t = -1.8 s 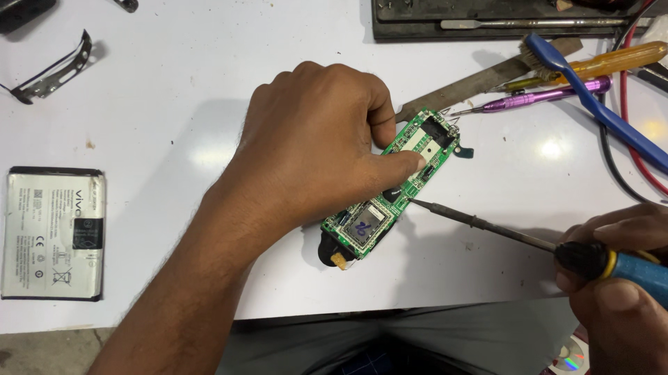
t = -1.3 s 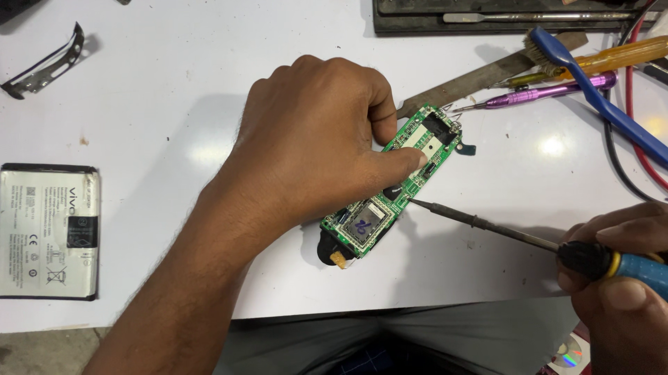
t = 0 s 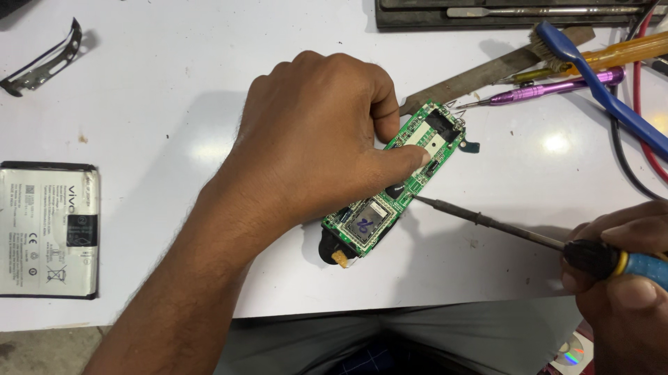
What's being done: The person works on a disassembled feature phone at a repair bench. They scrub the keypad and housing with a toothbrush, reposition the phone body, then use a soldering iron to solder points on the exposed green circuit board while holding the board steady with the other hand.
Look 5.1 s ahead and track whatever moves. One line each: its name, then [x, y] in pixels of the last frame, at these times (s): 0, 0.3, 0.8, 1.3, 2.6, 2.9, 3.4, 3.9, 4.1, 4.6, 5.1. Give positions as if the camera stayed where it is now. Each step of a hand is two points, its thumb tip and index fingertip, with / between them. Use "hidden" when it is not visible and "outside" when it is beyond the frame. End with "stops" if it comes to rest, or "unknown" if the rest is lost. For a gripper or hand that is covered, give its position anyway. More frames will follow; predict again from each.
right hand: [611, 266]/[602, 232] [610, 265]/[601, 231] [598, 257]/[603, 237] [612, 263]/[602, 238] [573, 248]/[601, 229] [587, 250]/[601, 225] [585, 248]/[604, 225] [583, 248]/[606, 228] [573, 245]/[602, 224] [612, 256]/[608, 226] [611, 257]/[611, 226]

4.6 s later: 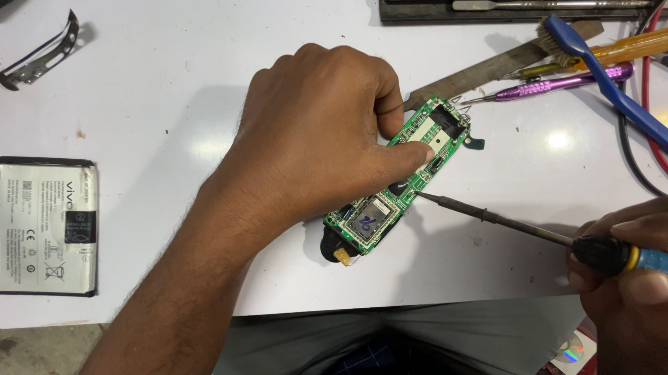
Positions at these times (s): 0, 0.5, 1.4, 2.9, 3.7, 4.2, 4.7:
soldering iron with blue and yellow handle: [600, 254] [600, 254] [619, 252] [617, 265] [620, 250] stops
phone body with exposed green circuit board: [398, 179] [398, 179] [388, 185] stops
left hand: [407, 158]/[381, 145] [403, 158]/[381, 145] [396, 161]/[368, 141] [440, 158]/[408, 88] [438, 161]/[402, 111] stops
right hand: [618, 255]/[614, 224] [617, 256]/[617, 225] [637, 266]/[631, 234] [628, 248]/[616, 235] [638, 244]/[622, 225] stops

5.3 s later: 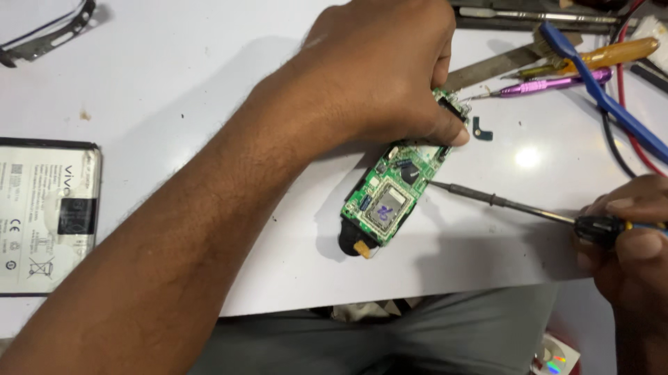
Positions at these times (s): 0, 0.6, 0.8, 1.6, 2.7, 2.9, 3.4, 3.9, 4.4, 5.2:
soldering iron with blue and yellow handle: [601, 228] [599, 226] [630, 218] [598, 226] [597, 223] [597, 222] [616, 221] [655, 203] [617, 150] outside
phone body with exposed green circuit board: [405, 169] [408, 168] [409, 168] [407, 169] [408, 168] [408, 167] [408, 168] [413, 162] [414, 164] [421, 164]
left hand: [457, 147]/[427, 90] [457, 146]/[425, 88] [459, 145]/[428, 88] [462, 147]/[429, 85] [461, 147]/[426, 93] [460, 146]/[427, 92] [463, 147]/[428, 92] [453, 108]/[426, 77] [414, 67]/[420, 47] [445, 230]/[381, 140]
right hand: [636, 233]/[616, 206] [625, 227]/[604, 208] [634, 222]/[609, 209] [623, 219]/[606, 205] [624, 216]/[603, 196] [591, 217]/[596, 195] [581, 235]/[609, 196] [641, 204]/[638, 179] [651, 149]/[641, 140] outside

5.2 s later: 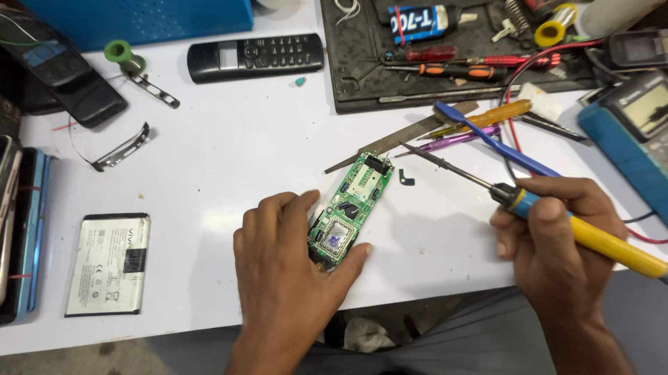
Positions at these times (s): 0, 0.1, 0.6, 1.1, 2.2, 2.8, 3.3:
soldering iron with blue and yellow handle: [517, 200] [516, 210] [503, 276] [494, 277] [493, 279] [493, 278] [512, 278]
left hand: [362, 251]/[313, 197] [357, 248]/[320, 203] [348, 240]/[321, 199] stops
right hand: [548, 202]/[528, 195] [546, 218]/[531, 207] [511, 288]/[509, 254] [504, 292]/[501, 250] [505, 289]/[501, 254] [504, 289]/[501, 254] [514, 284]/[516, 256]

